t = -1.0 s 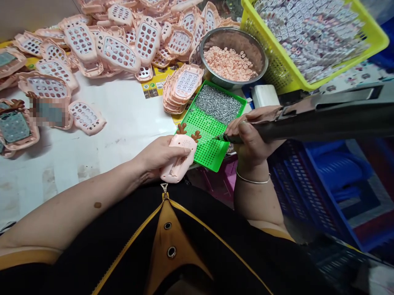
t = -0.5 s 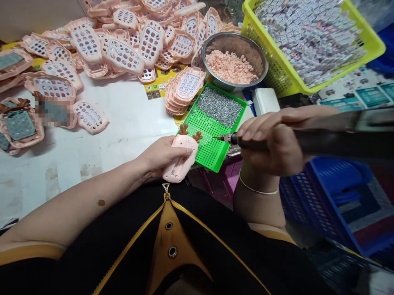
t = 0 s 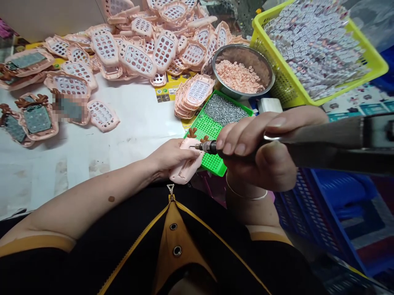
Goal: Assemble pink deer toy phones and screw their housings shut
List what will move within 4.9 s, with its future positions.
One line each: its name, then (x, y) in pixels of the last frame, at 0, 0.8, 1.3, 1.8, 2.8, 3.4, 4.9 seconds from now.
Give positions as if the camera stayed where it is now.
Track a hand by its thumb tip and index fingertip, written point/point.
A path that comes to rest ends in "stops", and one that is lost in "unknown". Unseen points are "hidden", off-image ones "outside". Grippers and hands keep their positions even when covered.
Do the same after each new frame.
pink deer toy phone: (187, 161) (187, 161) (185, 168) (188, 141) (188, 134) stops
electric screwdriver: (314, 147) (314, 160) (320, 138) (323, 130) (311, 173) (327, 176) (298, 192)
left hand: (203, 156)/(200, 152) (204, 158)/(199, 153) (191, 174)/(197, 169) (198, 145)/(198, 141) (203, 133)/(198, 129) (199, 131)/(196, 127) (198, 131)/(195, 127)
right hand: (260, 149)/(272, 144) (241, 171)/(257, 162) unknown

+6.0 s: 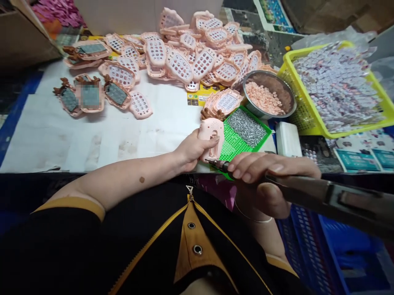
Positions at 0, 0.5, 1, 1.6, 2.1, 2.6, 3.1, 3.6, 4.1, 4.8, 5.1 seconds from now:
pink deer toy phone: (211, 139) (177, 141) (134, 163) (134, 149) (141, 144) (22, 178) hidden hidden hidden hidden hidden
electric screwdriver: (314, 193) (295, 175) (283, 163) stops
antlered pink housing with circuit board: (117, 94) (117, 94) (117, 94) (117, 94) (117, 94) (117, 94) (117, 94) (125, 102) (121, 120) (122, 124) (120, 126)
pink keypad front shell: (227, 102) (227, 102) (227, 102) (227, 102) (227, 102) (227, 102) (227, 102) (227, 102) (227, 102) (212, 96) (153, 126)
left hand: (225, 139)/(219, 133) (184, 133)/(182, 131) (134, 178)/(139, 145) (130, 151)/(142, 141) (135, 143)/(144, 136) (29, 169)/(36, 157) (95, 154)/(99, 145) (113, 141)/(121, 141) (100, 108)/(136, 105) (98, 112)/(144, 117) (94, 113)/(140, 116)

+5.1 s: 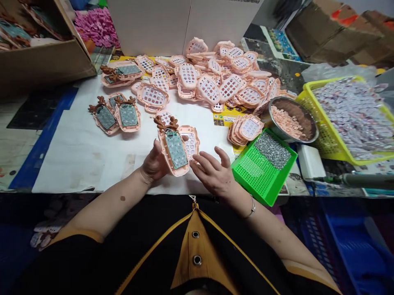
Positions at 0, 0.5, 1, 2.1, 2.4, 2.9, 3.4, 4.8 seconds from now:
antlered pink housing with circuit board: (175, 151) (179, 151) (191, 145) (195, 157) (191, 151) (199, 153) (199, 155) (197, 160)
pink keypad front shell: (189, 145) (195, 154) (207, 152) (211, 171) (210, 160) (199, 155) (201, 157) (198, 159)
left hand: (155, 139)/(186, 138) (156, 139)/(188, 138) (170, 127)/(191, 129) (166, 126)/(208, 141) (182, 142)/(194, 137) (210, 165)/(200, 145) (208, 170)/(200, 146) (207, 161)/(200, 150)
right hand: (197, 168)/(188, 168) (204, 150)/(183, 152) (210, 166)/(186, 144) (208, 187)/(189, 165) (218, 175)/(193, 150) (192, 174)/(187, 147) (189, 176)/(186, 144) (199, 171)/(191, 165)

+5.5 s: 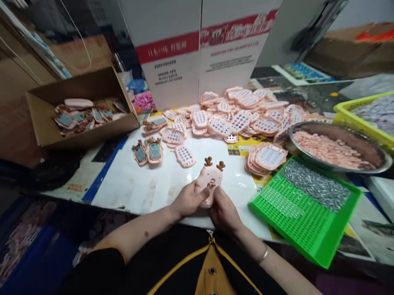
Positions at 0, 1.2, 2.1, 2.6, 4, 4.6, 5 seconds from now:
antlered pink housing with circuit board: (209, 182) (210, 175) (201, 176) (195, 183) (244, 199) (271, 202) (272, 202)
pink keypad front shell: hidden (215, 174) (204, 174) (197, 181) hidden hidden hidden
left hand: (214, 181)/(211, 177) (207, 156)/(213, 164) (194, 163)/(197, 164) (186, 167)/(197, 169) (260, 199)/(259, 195) (288, 200)/(284, 194) (290, 201)/(285, 195)
right hand: (215, 178)/(202, 175) (213, 186)/(208, 186) (196, 189)/(201, 167) (196, 203)/(198, 176) outside outside outside/(390, 178)

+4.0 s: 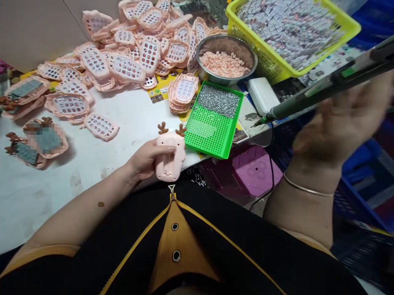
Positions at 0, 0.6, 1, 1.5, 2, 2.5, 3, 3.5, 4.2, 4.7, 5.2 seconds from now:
electric screwdriver: (329, 84) (299, 93) (285, 94) (287, 94) (281, 101) (283, 93) (283, 90) (285, 93) (283, 100) (284, 107) (303, 96)
antlered pink housing with circuit board: (170, 157) (192, 145) (193, 145) (194, 145) (193, 146) stops
left hand: (179, 149)/(182, 145) (201, 138)/(200, 133) (202, 137)/(201, 133) (203, 138)/(202, 134) (204, 140)/(201, 137) (203, 140)/(202, 136) (204, 144)/(199, 137) (206, 148)/(199, 138) (205, 146)/(203, 142) stops
right hand: (328, 102)/(328, 71) (257, 99)/(259, 89) (247, 104)/(246, 87) (248, 107)/(249, 90) (300, 83)/(272, 108) (284, 103)/(277, 83) (327, 46)/(304, 63) (319, 71)/(303, 63) (258, 113)/(255, 95) (241, 140)/(241, 127) (264, 105)/(274, 90)

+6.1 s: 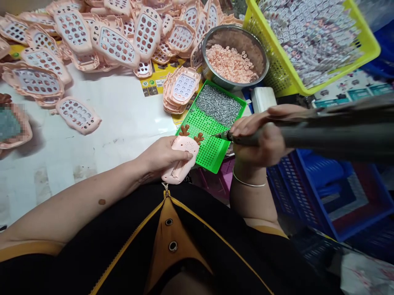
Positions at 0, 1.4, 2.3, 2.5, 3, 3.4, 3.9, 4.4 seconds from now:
electric screwdriver: (317, 135) (327, 173) (315, 144) (316, 141) (323, 173) (312, 186) (313, 186) (322, 158)
antlered pink housing with circuit board: (181, 160) (176, 166) (178, 136) stops
left hand: (196, 158)/(192, 152) (190, 166)/(191, 158) (183, 128)/(188, 130) (184, 127)/(188, 126) (184, 125)/(186, 123) (186, 124)/(188, 125) (192, 126)/(192, 129) (190, 127)/(190, 126)
right hand: (261, 125)/(275, 113) (304, 182)/(303, 155) (232, 142)/(238, 129) (233, 141)/(238, 129) (299, 172)/(296, 153) (272, 193)/(276, 172) (233, 189)/(239, 176) (260, 153)/(267, 137)

